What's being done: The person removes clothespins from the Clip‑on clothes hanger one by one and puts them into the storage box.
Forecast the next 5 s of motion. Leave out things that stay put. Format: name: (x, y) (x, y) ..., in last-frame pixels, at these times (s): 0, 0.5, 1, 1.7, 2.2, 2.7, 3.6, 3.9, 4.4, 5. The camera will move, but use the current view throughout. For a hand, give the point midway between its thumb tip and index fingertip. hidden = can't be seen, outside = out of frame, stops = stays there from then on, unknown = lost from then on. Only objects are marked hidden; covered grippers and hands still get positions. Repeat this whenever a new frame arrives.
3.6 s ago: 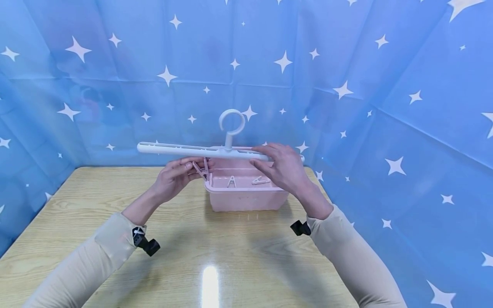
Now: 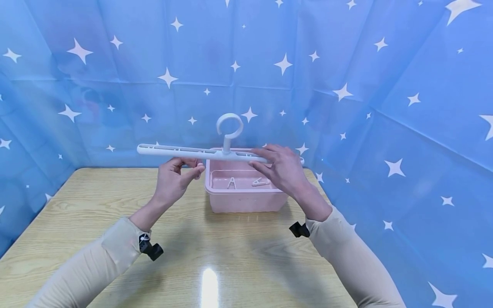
pink clothespin: (198, 169) (198, 164) (195, 162) (206, 162) (211, 164) (219, 165) (225, 168) (222, 185) stops
left hand: (207, 168) (206, 164) (203, 161) (213, 162) (218, 164) (227, 166) (233, 167) (232, 166) (232, 168) (223, 171)

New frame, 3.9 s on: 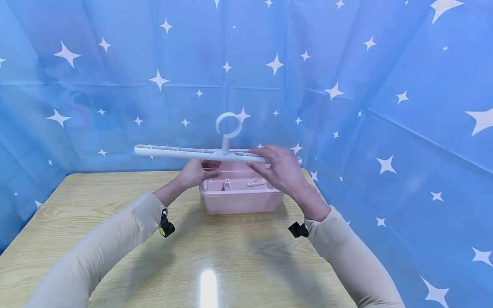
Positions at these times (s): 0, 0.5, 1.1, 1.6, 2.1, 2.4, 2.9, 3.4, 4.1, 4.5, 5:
white plastic clip hanger: (225, 155) (222, 155) (221, 154) (220, 159) (219, 169) (218, 177) (217, 197) (216, 216) (215, 232) (215, 242) (216, 249)
left hand: (226, 167) (226, 169) (215, 173) (210, 161) (209, 173) (208, 183) (208, 201) (206, 222) (205, 239) (204, 247) (206, 255)
right hand: (254, 159) (253, 158) (252, 157) (250, 161) (248, 169) (247, 178) (246, 200) (245, 218) (243, 235) (243, 245) (243, 252)

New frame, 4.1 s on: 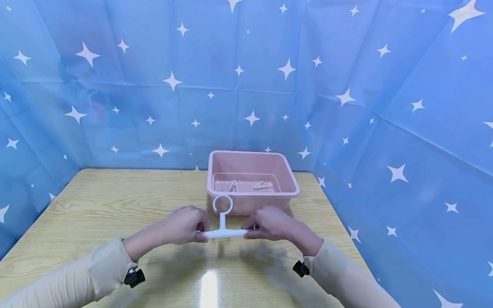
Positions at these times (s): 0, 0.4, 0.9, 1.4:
white plastic clip hanger: (223, 233) (222, 242) (223, 250) hidden
left hand: (212, 239) (211, 248) (213, 256) unknown
right hand: (250, 237) (250, 247) (249, 254) unknown

